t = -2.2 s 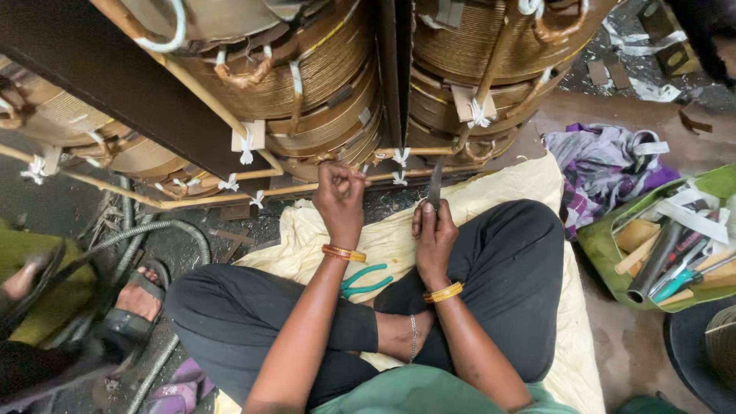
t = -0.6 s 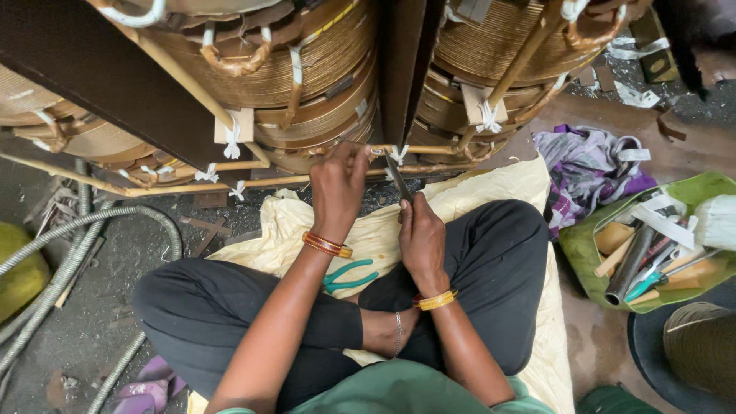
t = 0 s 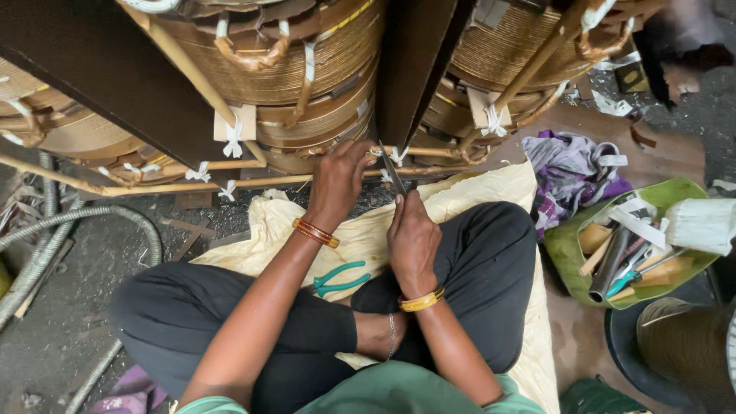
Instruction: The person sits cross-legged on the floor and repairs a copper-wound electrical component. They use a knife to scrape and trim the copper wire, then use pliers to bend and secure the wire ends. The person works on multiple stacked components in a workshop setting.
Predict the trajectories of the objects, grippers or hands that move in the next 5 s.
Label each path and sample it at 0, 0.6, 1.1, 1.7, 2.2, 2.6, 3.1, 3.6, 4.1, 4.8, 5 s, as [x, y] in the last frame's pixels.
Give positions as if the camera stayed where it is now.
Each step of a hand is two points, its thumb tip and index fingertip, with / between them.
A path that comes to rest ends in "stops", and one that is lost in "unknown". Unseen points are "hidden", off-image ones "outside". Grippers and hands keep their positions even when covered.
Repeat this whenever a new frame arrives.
steel knife with dark handle: [394, 177] [384, 165] [384, 159] [381, 161] [373, 162] [371, 157] [362, 158] [390, 186] [353, 247] stops
thin metal lead wire: [375, 151] [353, 145] [354, 147] [352, 147] [346, 149] [347, 152] [353, 156] [360, 161] [379, 156] stops
left hand: [368, 158]/[372, 143] [341, 154]/[352, 136] [340, 157]/[353, 140] [340, 155]/[348, 137] [338, 156]/[342, 140] [341, 155]/[339, 147] [342, 154]/[336, 152] [359, 174]/[352, 155] [374, 159]/[370, 156] [375, 153]/[365, 157] [368, 156]/[359, 162]
right hand: [400, 198]/[405, 207] [371, 171]/[376, 178] [375, 169]/[368, 186] [367, 169]/[367, 173] [358, 167]/[346, 181] [356, 169]/[360, 174] [355, 178]/[352, 160] [376, 209]/[377, 190] [383, 205]/[385, 188] [382, 161]/[372, 157] [384, 162]/[375, 167]

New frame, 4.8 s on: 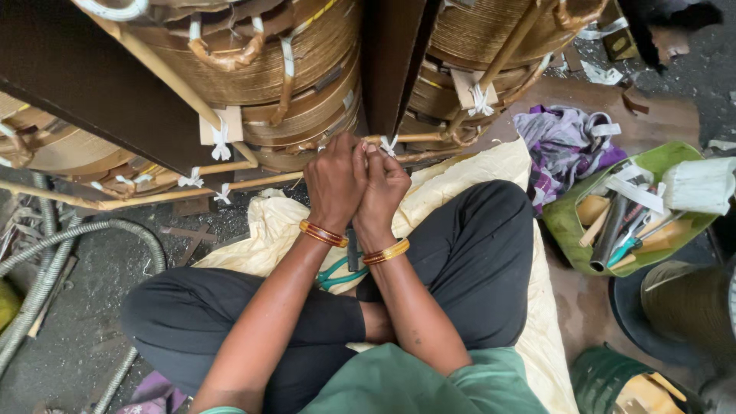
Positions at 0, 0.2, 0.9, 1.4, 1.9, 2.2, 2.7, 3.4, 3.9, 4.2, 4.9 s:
thin metal lead wire: [366, 144] [364, 148] [368, 146] [371, 155] [374, 156] [362, 158] [356, 156] [354, 157] [355, 166] [355, 174] [370, 197]
white insulation sleeve with brown paper: hidden hidden hidden hidden hidden hidden hidden [380, 191] [369, 198] [373, 211] [377, 237]
left hand: [362, 143]/[353, 149] [356, 147]/[348, 154] [360, 153]/[351, 153] [366, 161]/[378, 145] [369, 162]/[363, 147] [347, 163]/[352, 148] [344, 164]/[344, 151] [341, 158]/[343, 157] [344, 183]/[347, 183] [351, 173]/[346, 159] [361, 160]/[350, 165]
right hand: [370, 151]/[360, 147] [373, 152]/[365, 158] [365, 144]/[366, 153] [367, 147]/[377, 157] [380, 179]/[377, 166] [356, 175]/[358, 161] [358, 167]/[351, 163] [365, 157]/[355, 165] [362, 186]/[351, 199] [368, 205]/[360, 217] [380, 236]/[372, 250]

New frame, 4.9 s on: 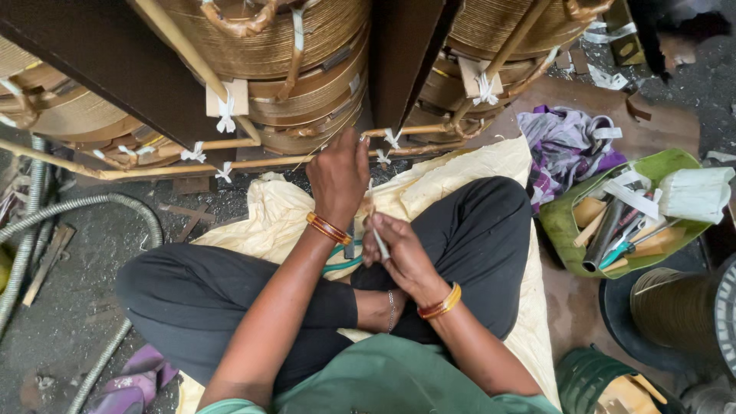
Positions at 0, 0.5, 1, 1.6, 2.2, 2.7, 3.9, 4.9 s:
teal-handled needle-nose pliers: [624, 244] [624, 244] [624, 244] [624, 244] [624, 244] [565, 151] [710, 244] [438, 176]
thin metal lead wire: [370, 178] [365, 184] [363, 178] [375, 148] [342, 197] [293, 270] [360, 144] [346, 133]
white insulation sleeve with brown paper: [375, 227] [331, 286] [363, 235] stops
left hand: [364, 140]/[353, 145] [361, 135]/[356, 138] [358, 137]/[354, 140] [363, 130]/[351, 131] [399, 141]/[385, 149] [340, 220]/[333, 239] [354, 147]/[365, 162] [335, 126]/[351, 131]
right hand: [379, 217]/[369, 231] [349, 293]/[350, 302] [369, 179]/[354, 185] [385, 163]/[378, 169] [389, 136]/[388, 146] [693, 148]/[692, 149] outside/[725, 252] [393, 178]/[411, 182]

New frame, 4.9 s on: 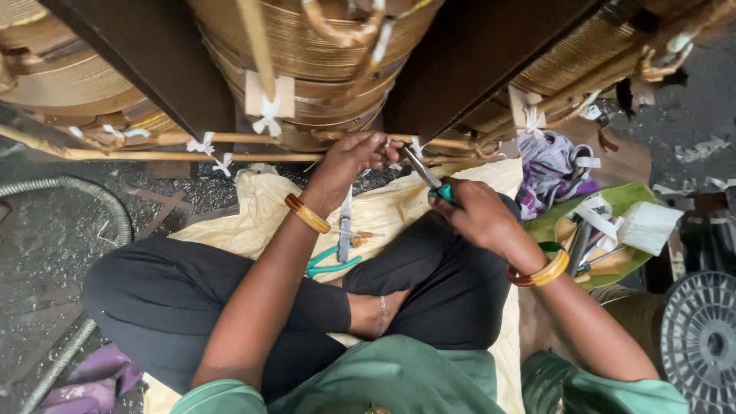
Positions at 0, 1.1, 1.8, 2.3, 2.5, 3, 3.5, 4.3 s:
teal-handled needle-nose pliers: [436, 185] [460, 165] [437, 143] [450, 170] [439, 186] [440, 189] [442, 177] [432, 172]
thin metal lead wire: [390, 147] [361, 148] [356, 151] [352, 153] [359, 151] [373, 147] [382, 136] [381, 138]
left hand: [380, 138]/[395, 146] [361, 140]/[365, 143] [349, 148]/[352, 150] [352, 142]/[352, 146] [357, 141]/[359, 143] [370, 144]/[373, 150] [378, 135]/[381, 140] [379, 135]/[388, 134]
right hand: [435, 201]/[450, 205] [379, 179]/[405, 184] [385, 172]/[409, 170] [387, 193]/[410, 200] [369, 198]/[396, 197] [408, 197]/[411, 215] [436, 168]/[435, 192] [428, 159]/[424, 183]

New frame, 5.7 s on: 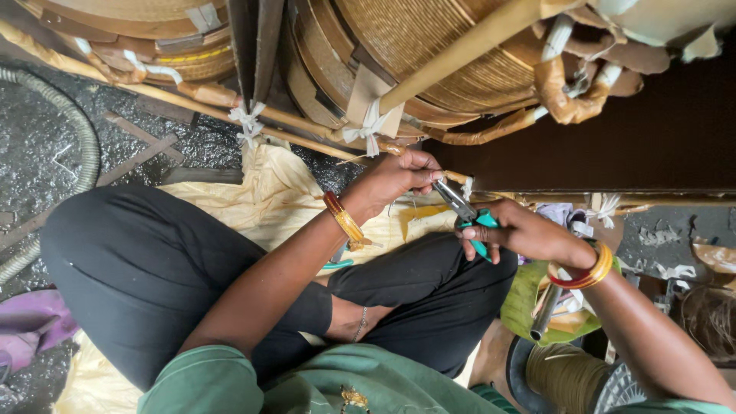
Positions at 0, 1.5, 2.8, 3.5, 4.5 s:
teal-handled needle-nose pliers: [469, 215] [392, 238] stops
thin metal lead wire: [438, 179] [487, 212] [482, 215] [491, 229] [475, 244]
left hand: [440, 177]/[440, 183] [492, 221]/[485, 210] [469, 223]/[471, 214] [509, 239]/[499, 229] [488, 236]/[502, 220]
right hand: [464, 232]/[472, 251] [463, 232]/[458, 213] [485, 222]/[469, 237] [459, 240]/[446, 229] [489, 227]/[469, 225]

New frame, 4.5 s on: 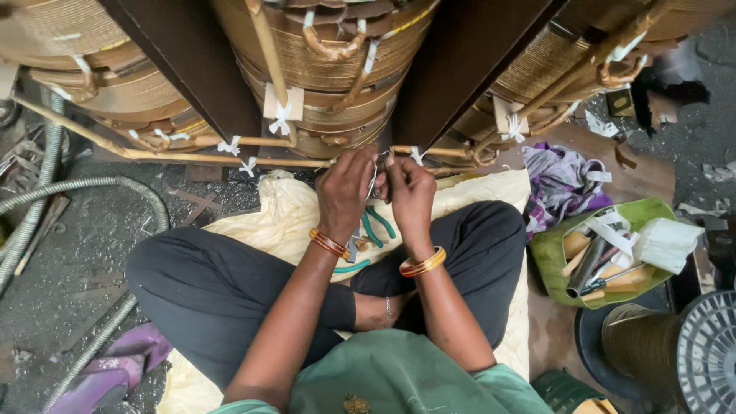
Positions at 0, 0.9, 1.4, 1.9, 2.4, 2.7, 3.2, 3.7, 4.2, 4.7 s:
teal-handled needle-nose pliers: [373, 219] [373, 219] [373, 219] [373, 219] [373, 219] [373, 219] [373, 219] [368, 205] [396, 206] [400, 197]
thin metal lead wire: [375, 174] [399, 164] [407, 153] [400, 171] [426, 190] [419, 155] [404, 158] [427, 186] [444, 162] [411, 153]
left hand: [369, 159]/[371, 144] [428, 191]/[419, 191] [389, 147]/[385, 155] [398, 198]/[394, 194] [455, 199]/[451, 188] [420, 160]/[417, 158] [404, 206]/[403, 208] [444, 214]/[435, 214] [441, 166]/[443, 168] [399, 154]/[405, 160]
right hand: [390, 161]/[379, 166] [410, 186]/[389, 180] [414, 162]/[405, 167] [420, 165]/[403, 179] [423, 162]/[401, 162] [414, 165]/[407, 164] [410, 158]/[400, 168] [376, 225]/[380, 225] [400, 221]/[387, 222] [407, 206]/[395, 208]

